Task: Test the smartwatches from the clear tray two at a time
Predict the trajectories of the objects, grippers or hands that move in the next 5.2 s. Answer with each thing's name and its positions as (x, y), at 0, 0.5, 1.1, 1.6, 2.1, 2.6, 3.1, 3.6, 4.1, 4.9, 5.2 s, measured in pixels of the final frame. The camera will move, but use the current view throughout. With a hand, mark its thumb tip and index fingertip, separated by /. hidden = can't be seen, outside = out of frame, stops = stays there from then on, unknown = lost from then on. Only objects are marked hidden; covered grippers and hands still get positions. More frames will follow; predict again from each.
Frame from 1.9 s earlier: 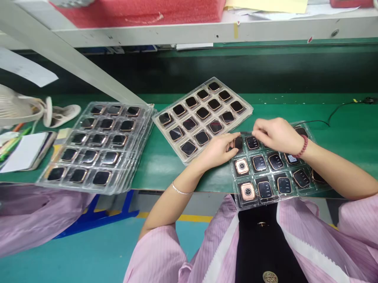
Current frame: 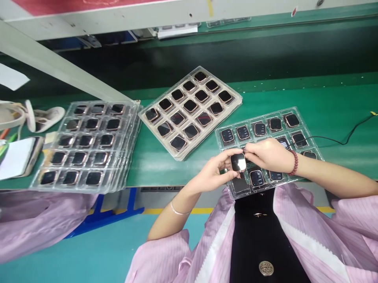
clear plastic tray of smartwatches: (267, 151) (267, 151) (271, 153) (250, 119) (188, 107) (209, 122) (267, 137) (273, 143) stops
beige plastic tray of smartwatches: (190, 110) (190, 110) (190, 110) (190, 110) (196, 115) (213, 128) (266, 142) hidden hidden hidden hidden
black charging cable: (346, 141) outside outside stops
rose-gold smartwatch: (270, 146) (311, 133) stops
rose-gold smartwatch: (238, 163) (240, 182) (240, 182) (240, 182) (240, 182) (240, 182) (240, 182) (240, 182) hidden hidden hidden
rose-gold smartwatch: (309, 156) (309, 156) (309, 156) (309, 156) (309, 156) (309, 156) (266, 141) (233, 129) (248, 104) (248, 107) (246, 107)
rose-gold smartwatch: (293, 165) (293, 165) (293, 165) (293, 165) (293, 165) (293, 165) (293, 165) (255, 125) (272, 100) (269, 100) (270, 103)
left hand: (239, 174)/(243, 152) (219, 180)/(221, 160) (226, 172)/(224, 154) (209, 153)/(199, 130) (160, 123)/(141, 110) (183, 121)/(176, 130) (235, 113)/(243, 112) (236, 129)/(233, 126) (260, 100)/(259, 94) (254, 104)/(255, 94) (250, 111)/(255, 98)
right hand: (244, 154)/(252, 158) (375, 81)/(357, 95) (327, 124)/(324, 120) (299, 107)/(295, 90) (223, 80)/(215, 82) (224, 78)/(223, 85) (241, 97)/(240, 101) (251, 130)/(256, 124) (265, 106)/(265, 102) (272, 101)/(260, 94) (269, 110)/(260, 98)

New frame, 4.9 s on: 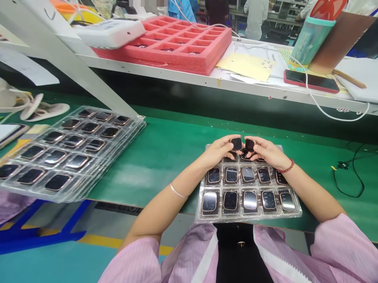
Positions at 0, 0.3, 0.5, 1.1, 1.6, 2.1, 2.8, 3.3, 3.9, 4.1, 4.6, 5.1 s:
left hand: (238, 145)/(241, 137) (235, 149)/(240, 139) (239, 145)/(241, 141) (238, 150)/(241, 145) (237, 149)/(240, 145) (239, 150)/(241, 146) (234, 152)/(239, 141) (237, 143)/(240, 143) (237, 154)/(242, 142) (238, 152)/(241, 144) (238, 152)/(242, 147) (237, 152)/(242, 147)
right hand: (251, 146)/(244, 138) (249, 152)/(244, 141) (250, 149)/(246, 141) (247, 150)/(245, 146) (247, 151)/(244, 146) (247, 150)/(245, 146) (250, 154)/(246, 146) (250, 146)/(244, 146) (250, 155)/(245, 142) (249, 152)/(245, 144) stops

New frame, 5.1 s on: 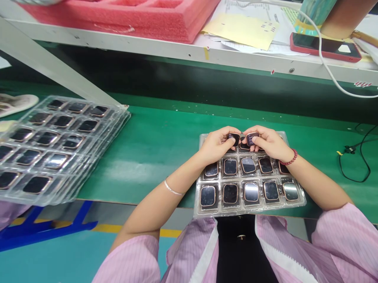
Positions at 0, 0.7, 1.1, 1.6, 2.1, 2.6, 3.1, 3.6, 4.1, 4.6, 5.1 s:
left hand: (236, 141)/(241, 136) (234, 142)/(238, 133) (234, 144)/(238, 130) (236, 143)/(238, 132) (229, 147)/(237, 128) (236, 143)/(238, 129) (236, 143)/(238, 127) (239, 140)/(237, 133) (239, 132)/(238, 136) (236, 130)/(238, 130) (241, 137)/(237, 135)

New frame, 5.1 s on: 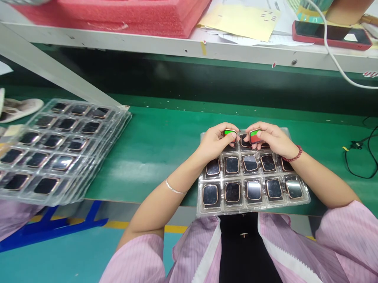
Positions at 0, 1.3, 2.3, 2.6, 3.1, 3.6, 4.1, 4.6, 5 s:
rose-gold smartwatch: (230, 135) (231, 133) (233, 133) (234, 133) (232, 133) (231, 134) (233, 130) (231, 126) (235, 133)
rose-gold smartwatch: (256, 136) (257, 134) (254, 134) (255, 135) (253, 134) (253, 135) (255, 127) (257, 125) (257, 133)
left hand: (242, 135)/(238, 133) (238, 138)/(239, 127) (236, 134)/(240, 121) (236, 141)/(242, 122) (237, 139)/(238, 128) (236, 142)/(238, 129) (242, 142)/(238, 121) (236, 130)/(237, 122) (237, 141)/(242, 124)
right hand: (251, 134)/(245, 132) (249, 139)/(248, 131) (252, 144)/(245, 129) (252, 144)/(245, 130) (253, 144)/(243, 130) (252, 141)/(242, 129) (253, 135)/(247, 120) (257, 133)/(250, 122) (251, 142)/(249, 130)

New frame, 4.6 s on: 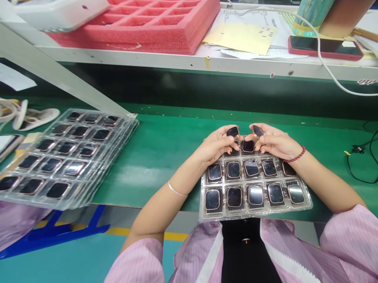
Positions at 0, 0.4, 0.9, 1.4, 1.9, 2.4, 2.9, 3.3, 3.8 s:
rose-gold smartwatch: (233, 132) (236, 139) (237, 141) (237, 141) (236, 142) (237, 141) (235, 138) (273, 220) (238, 126)
rose-gold smartwatch: (258, 130) (257, 138) (257, 140) (256, 140) (256, 140) (258, 140) (256, 140) (259, 136) (286, 182)
left hand: (237, 136)/(239, 128) (238, 146)/(243, 130) (239, 146)/(243, 133) (240, 148)/(244, 133) (241, 147)/(243, 137) (239, 146)/(244, 134) (236, 150)/(238, 132) (247, 254)/(302, 229) (244, 144)/(249, 116)
right hand: (257, 138)/(250, 128) (251, 147)/(249, 136) (253, 147)/(249, 137) (254, 149)/(248, 138) (252, 148)/(247, 137) (253, 148)/(249, 140) (256, 150)/(248, 138) (256, 136)/(249, 129) (309, 189)/(263, 175)

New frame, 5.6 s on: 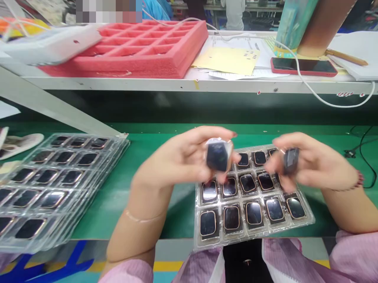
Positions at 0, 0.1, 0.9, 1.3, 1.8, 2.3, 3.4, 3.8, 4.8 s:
rose-gold smartwatch: (218, 156) (234, 146) (235, 148) (239, 143) (242, 149) (242, 148) (220, 156) hidden hidden
rose-gold smartwatch: (290, 160) (264, 147) (258, 153) (259, 146) (252, 148) (252, 149) (246, 153) (225, 163) (225, 163)
rose-gold smartwatch: (243, 160) (243, 160) (243, 160) (243, 160) (243, 160) (243, 160) (243, 160) (243, 160) (240, 150)
rose-gold smartwatch: (260, 157) (260, 157) (260, 157) (260, 157) (260, 157) (260, 157) hidden hidden (258, 147)
left hand: (224, 175)/(230, 130) (237, 163)/(242, 133) (238, 157)/(243, 144) (242, 146)/(246, 129) (249, 152)/(245, 139) (247, 151)/(242, 139) (224, 155)/(226, 152) (222, 156)/(225, 153) (243, 150)/(245, 140)
right hand: (280, 172)/(264, 143) (265, 164)/(254, 140) (259, 160)/(246, 146) (261, 150)/(249, 132) (253, 152)/(246, 140) (254, 154)/(246, 141) (240, 152)/(240, 151) (241, 152)/(241, 156) (261, 149)/(252, 140)

